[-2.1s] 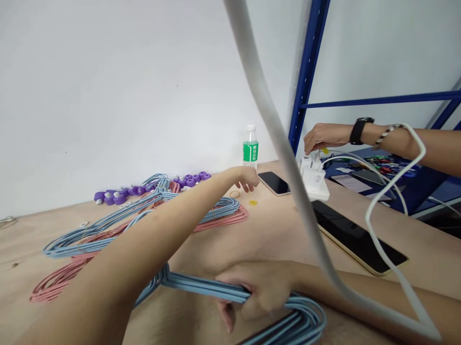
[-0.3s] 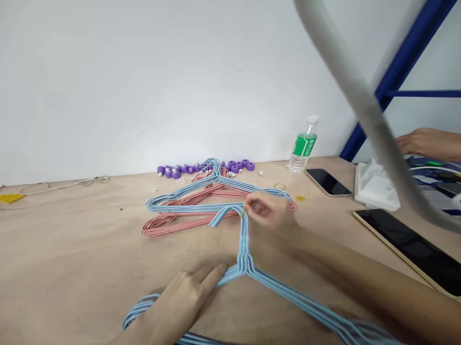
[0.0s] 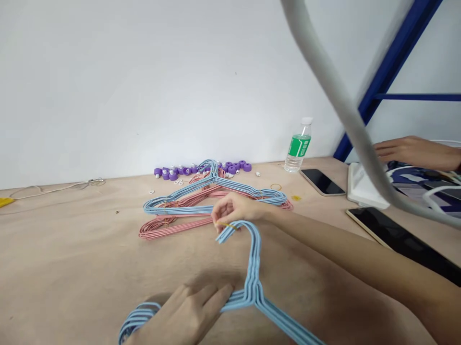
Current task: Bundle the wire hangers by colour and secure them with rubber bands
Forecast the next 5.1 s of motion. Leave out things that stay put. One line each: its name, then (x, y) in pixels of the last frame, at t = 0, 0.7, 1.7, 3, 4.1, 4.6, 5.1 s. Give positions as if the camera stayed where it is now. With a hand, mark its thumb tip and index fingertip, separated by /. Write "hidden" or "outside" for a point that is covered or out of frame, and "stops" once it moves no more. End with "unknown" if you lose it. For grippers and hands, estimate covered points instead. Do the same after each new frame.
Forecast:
bundle of blue wire hangers: (251, 299) (241, 282) (237, 275) (244, 269) stops
bundle of blue wire hangers: (213, 192) (213, 192) (213, 192) (215, 191) (210, 185) (227, 209) (251, 241)
yellow rubber band: (228, 226) (270, 194) (296, 195) hidden hidden hidden hidden
yellow rubber band: hidden hidden hidden hidden (205, 159) (228, 174) (260, 195)
left hand: (212, 308)/(237, 299) (207, 299)/(225, 271) (208, 292)/(218, 273) (191, 190)/(186, 182) (190, 181)/(181, 188) unknown
right hand: (216, 216)/(220, 218) (279, 197)/(278, 200) (366, 164)/(365, 171) (263, 193)/(257, 199) (285, 164)/(277, 167) (275, 178)/(264, 167) (261, 208)/(263, 189)

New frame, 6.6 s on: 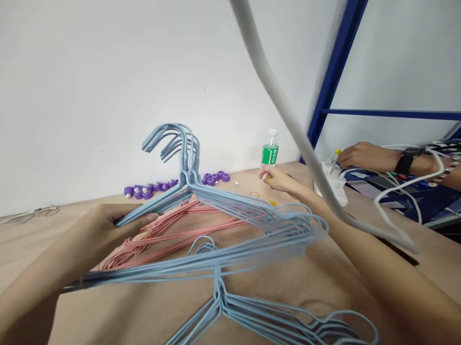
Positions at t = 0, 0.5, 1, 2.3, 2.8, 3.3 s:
bundle of blue wire hangers: hidden (158, 181) (156, 179) (161, 182) (163, 184) (159, 198)

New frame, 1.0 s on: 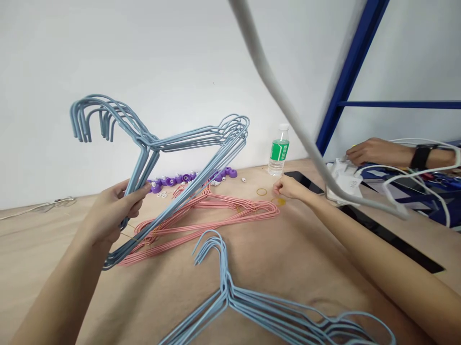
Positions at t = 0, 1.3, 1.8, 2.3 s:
bundle of blue wire hangers: (164, 172) (169, 175) (172, 177) (168, 191)
left hand: (155, 187)/(134, 199) (164, 189)/(151, 198) (163, 191)/(150, 199) (164, 193)/(153, 202)
right hand: (269, 182)/(267, 180) (267, 185)/(268, 189) (265, 181)/(265, 183) (257, 184)/(252, 188)

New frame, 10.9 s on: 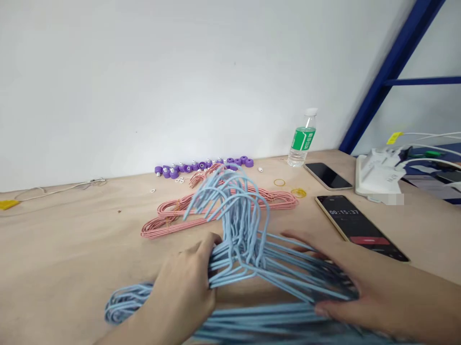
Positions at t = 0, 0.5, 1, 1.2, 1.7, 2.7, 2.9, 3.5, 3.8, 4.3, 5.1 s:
bundle of blue wire hangers: (241, 278) (235, 246) (244, 275) (243, 268) (245, 272) (222, 226) (227, 255) (242, 282) (241, 284) (235, 272) (235, 272)
bundle of pink wire hangers: (209, 192) (209, 192) (209, 192) (224, 190) (237, 143) (256, 126) (265, 118) (252, 139) (249, 144) (209, 179) (172, 144)
yellow rubber band: hidden hidden hidden hidden (181, 145) (163, 131) (166, 116) (161, 150) (159, 158) (149, 177) (126, 219)
yellow rubber band: hidden hidden hidden hidden hidden (332, 182) (332, 179) (342, 188) hidden hidden hidden
left hand: (200, 282)/(220, 247) (233, 252)/(234, 242) (222, 249)/(230, 250) (222, 245)/(229, 250) (225, 247)/(231, 255) (204, 216)/(209, 218) (208, 239)/(216, 236) (210, 259)/(212, 244) (219, 272)/(212, 236) (218, 162)/(208, 161) (162, 121)/(156, 129)
right hand: (311, 302)/(275, 234) (244, 253)/(223, 238) (242, 239)/(231, 228) (251, 192)/(251, 188) (268, 153)/(263, 159) (295, 140)/(308, 155) (299, 134)/(312, 148) (295, 144)/(309, 153) (287, 146)/(305, 154) (258, 167)/(263, 170) (267, 174)/(254, 168)

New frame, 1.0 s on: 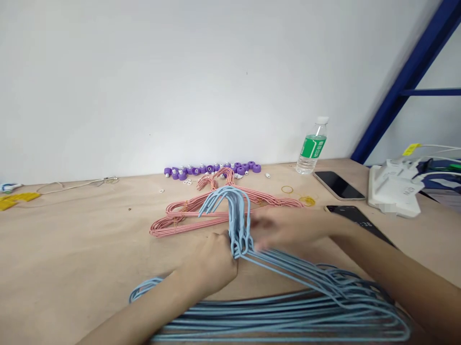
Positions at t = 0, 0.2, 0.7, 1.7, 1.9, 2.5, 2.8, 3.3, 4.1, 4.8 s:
bundle of blue wire hangers: (249, 280) (248, 273) (250, 277) (228, 229) (232, 259) (246, 287) (246, 288) (240, 276) stops
bundle of pink wire hangers: (230, 192) (231, 193) (247, 148) (266, 134) (276, 127) (263, 146) (259, 150) (220, 182) (186, 147) (236, 142)
yellow rubber band: hidden hidden (193, 148) (178, 136) (181, 122) (175, 153) (173, 160) (164, 177) (143, 215) (244, 188)
yellow rubber band: hidden hidden hidden (342, 191) (343, 188) (353, 198) hidden hidden hidden (266, 241)
left hand: (227, 252)/(235, 254) (227, 248)/(234, 253) (230, 250)/(236, 259) (211, 218)/(216, 220) (215, 241)/(222, 239) (215, 261)/(218, 246) (223, 274)/(218, 238) (229, 167)/(220, 165) (178, 127)/(174, 134) (225, 104)/(224, 115)
right hand: (248, 243)/(238, 232) (258, 197)/(258, 193) (276, 160)/(272, 166) (305, 149)/(318, 163) (309, 142)/(322, 157) (305, 152)/(319, 161) (297, 153)/(316, 163) (267, 173)/(272, 176) (276, 180)/(263, 174) (250, 192)/(263, 204)

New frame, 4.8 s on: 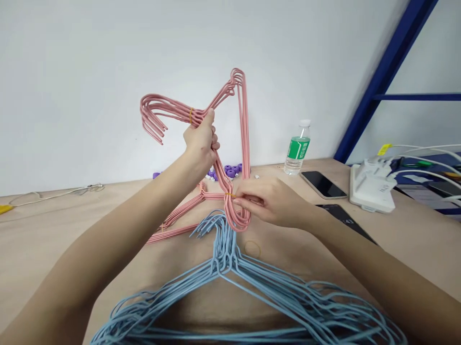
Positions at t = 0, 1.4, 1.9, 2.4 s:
bundle of pink wire hangers: (220, 149) hidden hidden (238, 282)
yellow rubber band: (252, 249) (252, 242) (278, 193) hidden
right hand: (235, 199)/(249, 211) (260, 240)/(258, 246) (280, 194)/(275, 195) (247, 229)/(232, 217)

